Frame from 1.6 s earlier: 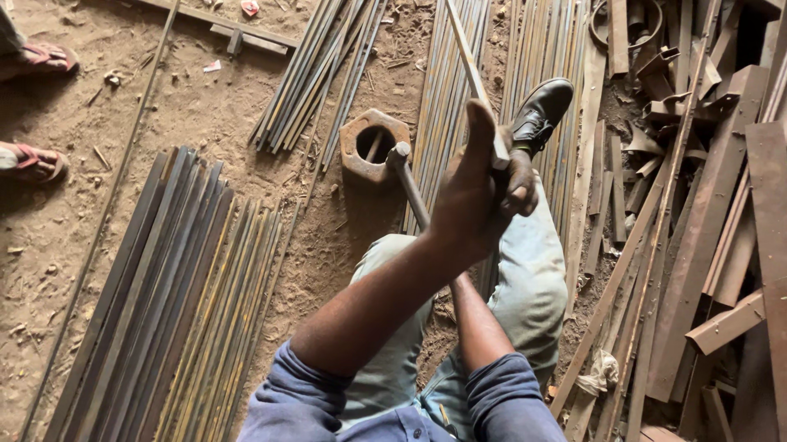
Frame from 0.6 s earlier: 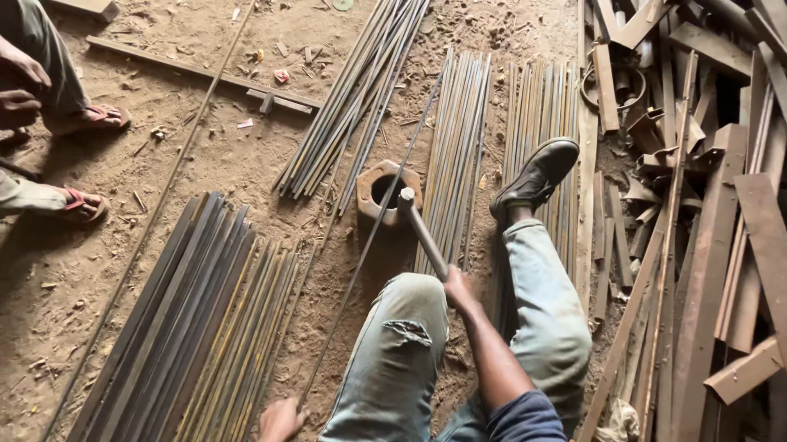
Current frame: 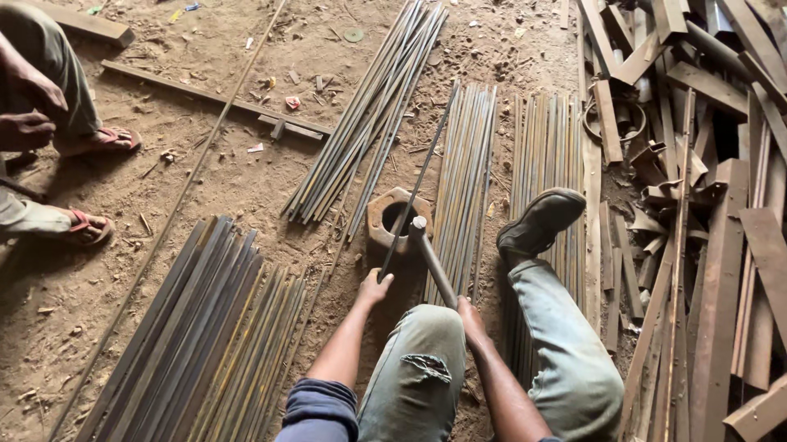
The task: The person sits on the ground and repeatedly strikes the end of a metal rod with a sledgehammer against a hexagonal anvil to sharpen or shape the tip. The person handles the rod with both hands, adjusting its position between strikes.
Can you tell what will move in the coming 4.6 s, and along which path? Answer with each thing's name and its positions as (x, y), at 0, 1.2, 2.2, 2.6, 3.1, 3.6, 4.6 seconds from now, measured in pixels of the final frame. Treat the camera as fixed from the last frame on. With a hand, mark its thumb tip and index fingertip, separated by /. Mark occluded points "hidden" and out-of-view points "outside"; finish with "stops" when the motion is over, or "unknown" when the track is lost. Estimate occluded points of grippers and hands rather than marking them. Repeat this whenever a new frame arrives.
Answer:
short sledgehammer: (434, 262) (324, 282) (467, 303) (512, 305) stops
left hand: (395, 271)/(384, 267) outside (452, 222)/(443, 204) (514, 242)/(506, 225) (482, 284)/(474, 255) (493, 311)/(478, 274) (519, 273)/(505, 237)
right hand: (454, 302)/(453, 308) (425, 291)/(433, 287) (444, 314)/(445, 313) (452, 258)/(456, 257) (481, 339)/(488, 337) (483, 353)/(485, 355) (564, 293)/(554, 306)

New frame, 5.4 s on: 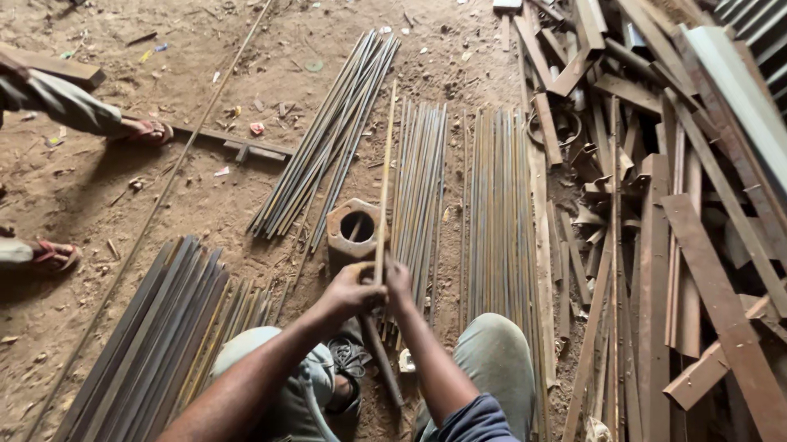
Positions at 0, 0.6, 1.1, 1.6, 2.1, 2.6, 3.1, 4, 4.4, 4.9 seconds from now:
short sledgehammer: (380, 354) (367, 344) (365, 357) (401, 353) hidden hidden hidden hidden hidden hidden
thin rusty square metal rod: (386, 178) (384, 164) (393, 159) (398, 155) (388, 152) (394, 153) (398, 163) (397, 161) (386, 137) (377, 132)
left hand: (387, 288)/(385, 271) (391, 253)/(385, 235) (375, 231)/(401, 218) (402, 216)/(424, 220) (391, 217)/(417, 217) (402, 217)/(420, 228) (407, 225)/(423, 237) (401, 221)/(420, 235) (395, 194)/(423, 222) (379, 174)/(406, 199)
right hand: (391, 259)/(379, 267) (365, 358)/(374, 335) (358, 333)/(360, 336) (379, 287)/(378, 281) (396, 286)/(392, 280) (394, 286)/(390, 284) (390, 282)/(387, 284) (389, 288)/(386, 297) (390, 300)/(389, 312) (391, 308)/(391, 324)

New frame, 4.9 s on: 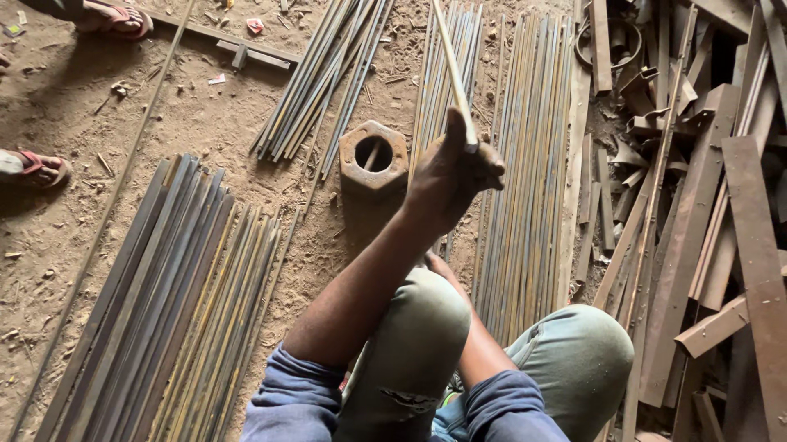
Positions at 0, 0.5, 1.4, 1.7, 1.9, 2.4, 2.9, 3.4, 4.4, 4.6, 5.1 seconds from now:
short sledgehammer: hidden (425, 219) (441, 92) (409, 155) (449, 103) (412, 163) (413, 195) (407, 183) (431, 158) (435, 124) (436, 166)
thin rusty square metal rod: (450, 61) (374, 135) (378, 150) (370, 166) (368, 175) (357, 186) (376, 168) (446, 121) (367, 161) (356, 197) (343, 221)
left hand: (445, 119)/(473, 152) (343, 249)/(347, 265) (330, 273)/(335, 282) (318, 298)/(323, 301) (309, 326)/(313, 328) (301, 343)/(305, 351) (366, 228)/(369, 238) (436, 115)/(458, 128) (321, 282)/(324, 292) (295, 348)/(298, 361) (281, 375)/(279, 394)
right hand: (414, 252)/(411, 267) (417, 238)/(415, 256) (436, 153)/(436, 154) (415, 189)/(418, 195) (442, 156)/(437, 164) (422, 205)/(425, 199) (424, 226)/(433, 221) (430, 231)/(433, 223) (441, 199)/(434, 220) (435, 179)/(431, 189) (426, 211)/(435, 222)

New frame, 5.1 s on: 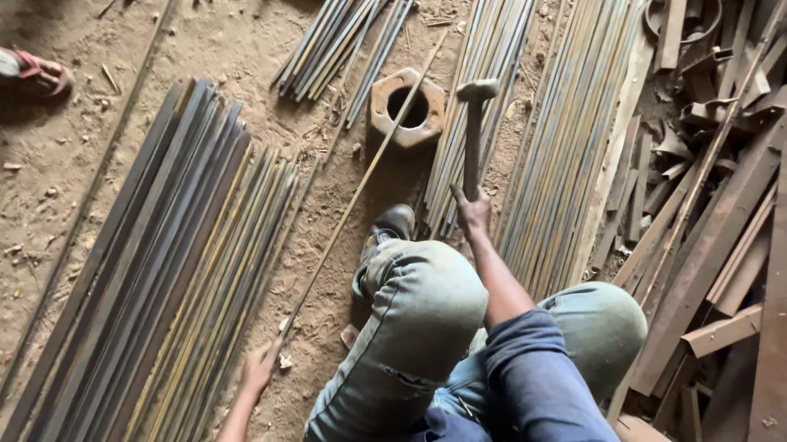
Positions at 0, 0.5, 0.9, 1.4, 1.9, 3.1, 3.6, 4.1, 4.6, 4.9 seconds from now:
short sledgehammer: (473, 141) (462, 170) (469, 186) (481, 172) (434, 153) (476, 142) (463, 141) (502, 91) (467, 170) (462, 137)
thin rusty square metal rod: (363, 184) (402, 122) (479, 95) (541, 57) (631, 86) (413, 122) (422, 117) (416, 119) (438, 111) (556, 73)
left hand: (285, 334)/(281, 351) (368, 205)/(369, 215) (441, 177)/(459, 160) (484, 114)/(502, 112) (598, 205)/(615, 171) (369, 218)/(373, 227) (382, 201)/(382, 215) (366, 235)/(367, 246) (389, 229)/(391, 245) (540, 153)/(561, 170)
right hand: (455, 188)/(461, 200) (464, 202)/(461, 223) (467, 209)/(462, 227) (460, 189)/(460, 201) (446, 193)/(442, 203) (481, 192)/(467, 205) (466, 183)/(461, 190) (485, 156)/(470, 170) (466, 202)/(464, 220) (468, 211)/(467, 218)

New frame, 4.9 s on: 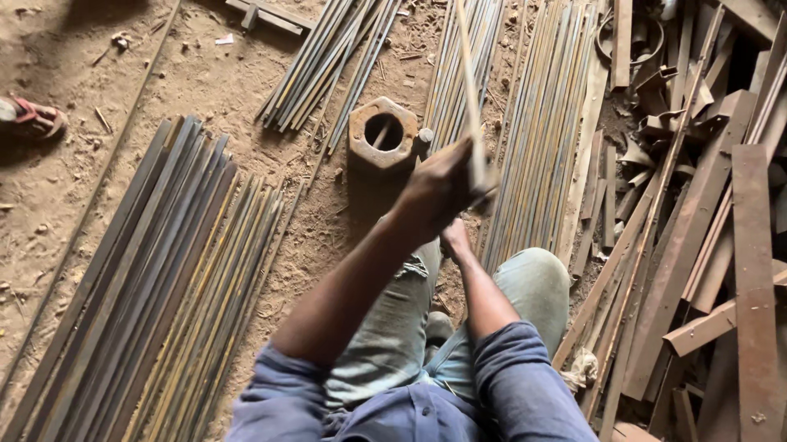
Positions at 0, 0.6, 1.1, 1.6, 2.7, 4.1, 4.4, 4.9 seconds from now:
short sledgehammer: (427, 150) (436, 181) (433, 177) (454, 152) (422, 179) (421, 180) (425, 179) (450, 155)
thin rusty square metal rod: (470, 80) (421, 116) (382, 142) (401, 109) (381, 169) (360, 167) (362, 193) (381, 158)
left hand: (465, 148)/(487, 164) (420, 149)/(425, 162) (339, 262)/(333, 279) (358, 214)/(357, 221) (384, 156)/(392, 160) (350, 209)/(350, 221) (325, 272)/(326, 286) (327, 264)/(324, 279)
right hand: (437, 218)/(437, 226) (435, 219)/(434, 226) (435, 215)/(435, 228) (459, 197)/(448, 218) (427, 224)/(436, 223) (426, 226)/(435, 229) (427, 227)/(434, 225) (440, 212)/(446, 212)

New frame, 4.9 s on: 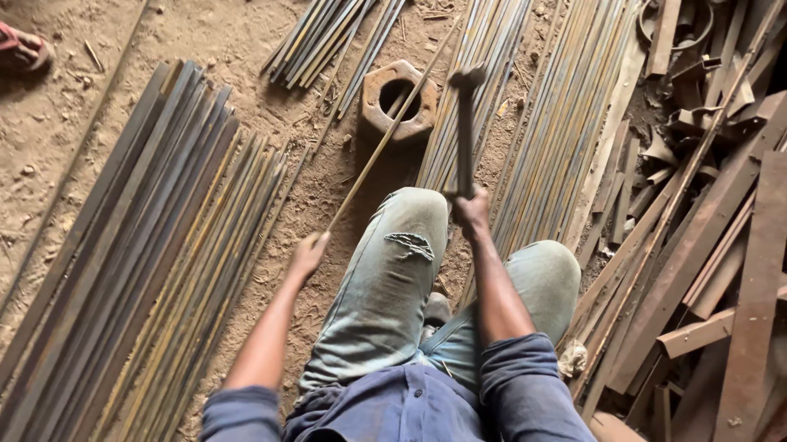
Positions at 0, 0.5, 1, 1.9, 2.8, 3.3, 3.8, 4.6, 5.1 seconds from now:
short sledgehammer: (466, 133) (438, 117) (437, 124) (425, 160) (421, 147) (424, 150) (422, 133) (506, 88) (442, 132)
thin rusty square metal rod: (392, 129) (350, 179) (342, 190) (389, 103) (559, 46) (571, 25) (489, 59) (379, 149) (382, 148)
left hand: (328, 234)/(323, 248) (279, 290)/(276, 311) (271, 298)/(270, 298) (329, 227)/(330, 236) (548, 107)/(592, 102) (557, 74)/(581, 121) (457, 133)/(481, 150) (316, 286)/(313, 292) (316, 287)/(311, 291)
right hand: (448, 192)/(454, 192) (440, 173)/(445, 165) (440, 180)/(446, 175) (435, 212)/(443, 207) (431, 201)/(435, 199) (428, 202)/(434, 201) (429, 200)/(435, 200) (454, 154)/(463, 155) (433, 193)/(441, 185)

